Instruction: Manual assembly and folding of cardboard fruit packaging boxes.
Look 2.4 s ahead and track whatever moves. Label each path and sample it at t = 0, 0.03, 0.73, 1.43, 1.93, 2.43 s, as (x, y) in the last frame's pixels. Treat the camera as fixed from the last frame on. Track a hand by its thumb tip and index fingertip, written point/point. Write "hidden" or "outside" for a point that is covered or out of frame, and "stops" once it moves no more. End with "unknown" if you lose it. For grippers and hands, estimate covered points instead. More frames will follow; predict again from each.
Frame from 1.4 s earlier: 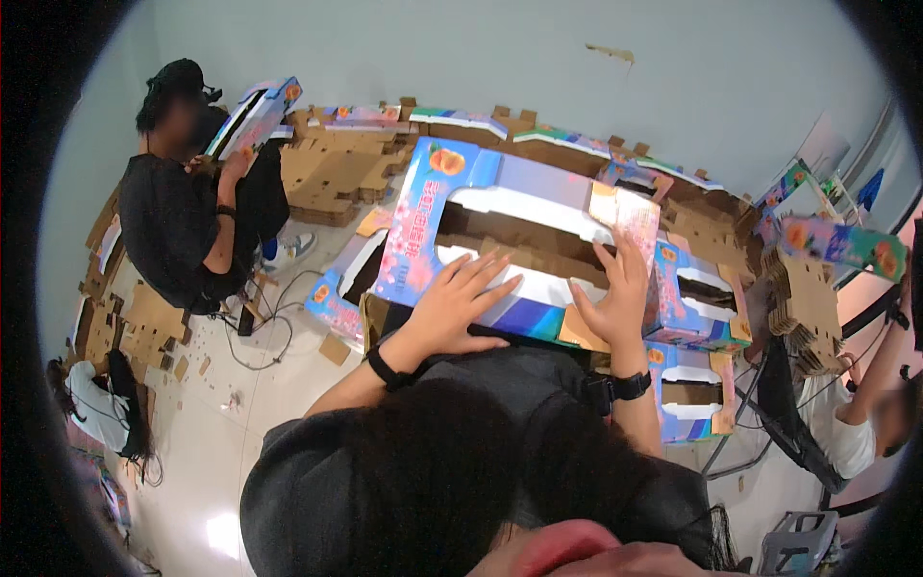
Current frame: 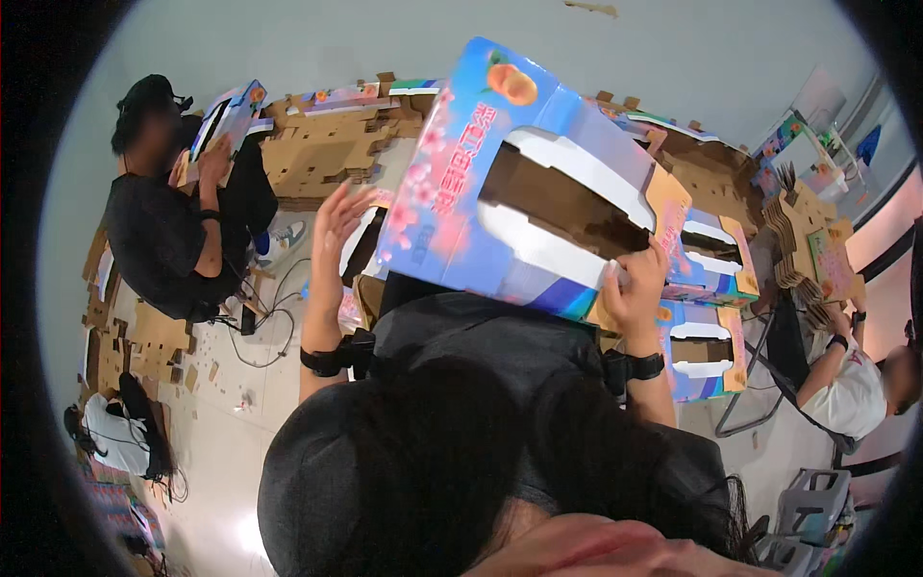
blue and orange peach packaging box: (545, 199) (540, 202) (516, 221) (514, 224) (509, 231) (508, 232)
left hand: (334, 219)/(346, 183) (331, 216)/(353, 186) (386, 238)/(387, 215) (379, 227)/(396, 227) (382, 226)/(398, 224) (378, 228)/(397, 232)
right hand: (608, 266)/(618, 267) (608, 269)/(619, 269) (620, 256)/(626, 251) (638, 282)/(624, 287) (634, 285)/(621, 294) (636, 280)/(619, 284)

